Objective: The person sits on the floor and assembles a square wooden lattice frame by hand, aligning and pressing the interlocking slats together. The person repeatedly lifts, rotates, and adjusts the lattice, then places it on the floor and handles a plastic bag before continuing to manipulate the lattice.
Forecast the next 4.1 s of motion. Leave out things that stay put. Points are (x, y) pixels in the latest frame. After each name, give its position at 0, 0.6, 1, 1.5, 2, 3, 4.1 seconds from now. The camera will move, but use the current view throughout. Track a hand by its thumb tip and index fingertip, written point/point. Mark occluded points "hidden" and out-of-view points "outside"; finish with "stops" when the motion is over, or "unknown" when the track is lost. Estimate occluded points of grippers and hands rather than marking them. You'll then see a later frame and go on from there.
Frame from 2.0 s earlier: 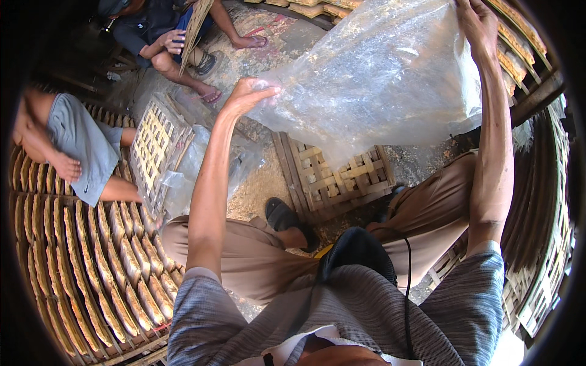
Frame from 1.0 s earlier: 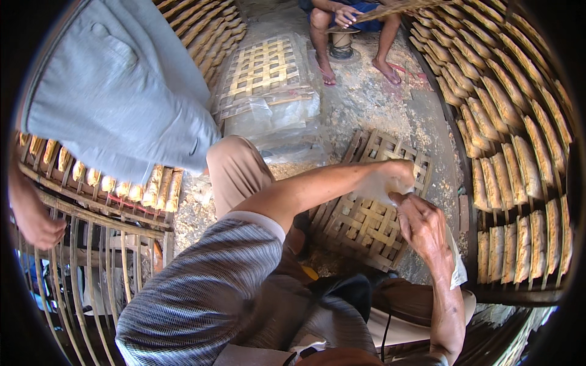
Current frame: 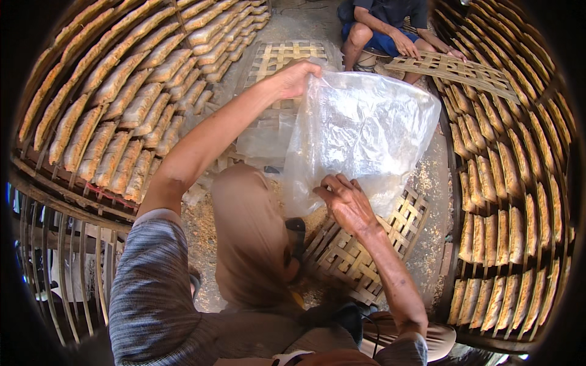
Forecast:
clear plastic bag: (359, 133) (313, 57) (304, 93) (320, 88) stops
woven bamboo lattice frame: (375, 238) (375, 238) (375, 238) (375, 238) (390, 232) (455, 195) (485, 242)
left hand: (328, 69)/(335, 67) (275, 23)/(272, 25) (260, 55)/(244, 49) (308, 111)/(311, 83) (304, 94)/(308, 91) (440, 122)/(434, 135) (479, 159)/(467, 166)
right hand: (336, 197)/(319, 190) (294, 109)/(287, 101) (256, 134)/(249, 122) (391, 248)/(403, 252) (409, 254)/(409, 257) (485, 254)/(493, 245) (507, 249)/(511, 244)

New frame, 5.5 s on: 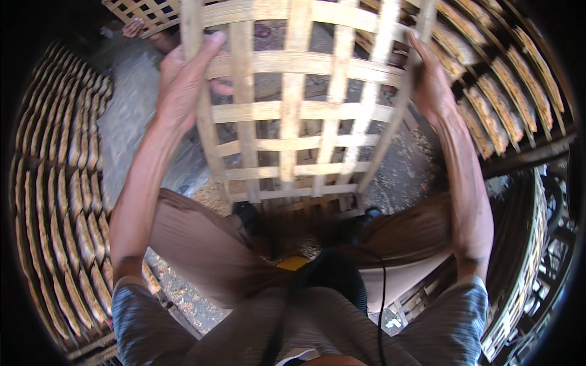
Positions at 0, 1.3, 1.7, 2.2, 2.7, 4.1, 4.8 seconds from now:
woven bamboo lattice frame: (302, 101) (328, 56) (332, 57) (310, 68) (318, 64) (336, 74) (342, 72)
left hand: (221, 34)/(225, 40) (221, 31)/(237, 45) (218, 32)/(234, 42) (207, 31)/(222, 31) (223, 41)/(223, 30) (253, 63)/(258, 72) (251, 54)/(256, 73)
right hand: (420, 36)/(406, 42) (455, 51)/(439, 48) (455, 52)/(436, 48) (428, 55)/(411, 58) (437, 55)/(422, 64) (456, 58)/(442, 59) (453, 58)/(453, 54)

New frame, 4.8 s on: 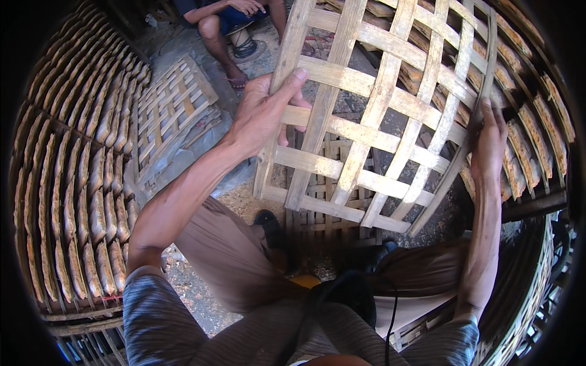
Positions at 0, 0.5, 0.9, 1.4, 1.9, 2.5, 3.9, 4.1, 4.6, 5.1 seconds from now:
woven bamboo lattice frame: (385, 105) (384, 151) (360, 156) (367, 91) (384, 40) (375, 95) (356, 119) (358, 121) (357, 125) (353, 125)
left hand: (305, 76)/(305, 94) (344, 120)/(331, 130) (314, 77)/(306, 107) (269, 59)/(284, 72) (291, 95)/(294, 87) (281, 72)/(290, 54) (261, 62)/(275, 63) (265, 60)/(275, 58) (264, 60)/(274, 61) (260, 55)/(272, 56)
right hand: (485, 101)/(486, 96) (386, 154)/(391, 151) (456, 107)/(458, 91) (476, 98)/(453, 104) (482, 98)/(464, 111) (474, 100)/(469, 84) (455, 101)/(443, 106) (444, 107)/(441, 107) (441, 113)/(441, 108) (439, 125)/(436, 109)

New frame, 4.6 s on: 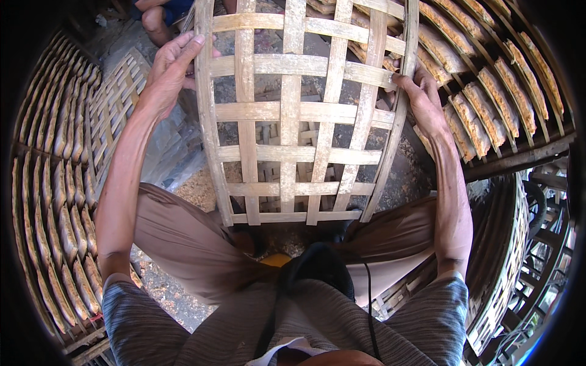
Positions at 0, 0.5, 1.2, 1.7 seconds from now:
woven bamboo lattice frame: (302, 91) (298, 92) (277, 109) (274, 110)
left hand: (202, 38)/(214, 38) (198, 33)/(212, 34) (165, 32)/(180, 32) (163, 31)/(175, 31)
right hand: (391, 74)/(392, 69) (390, 86)/(387, 71) (367, 102)/(365, 85) (358, 109)/(362, 86)

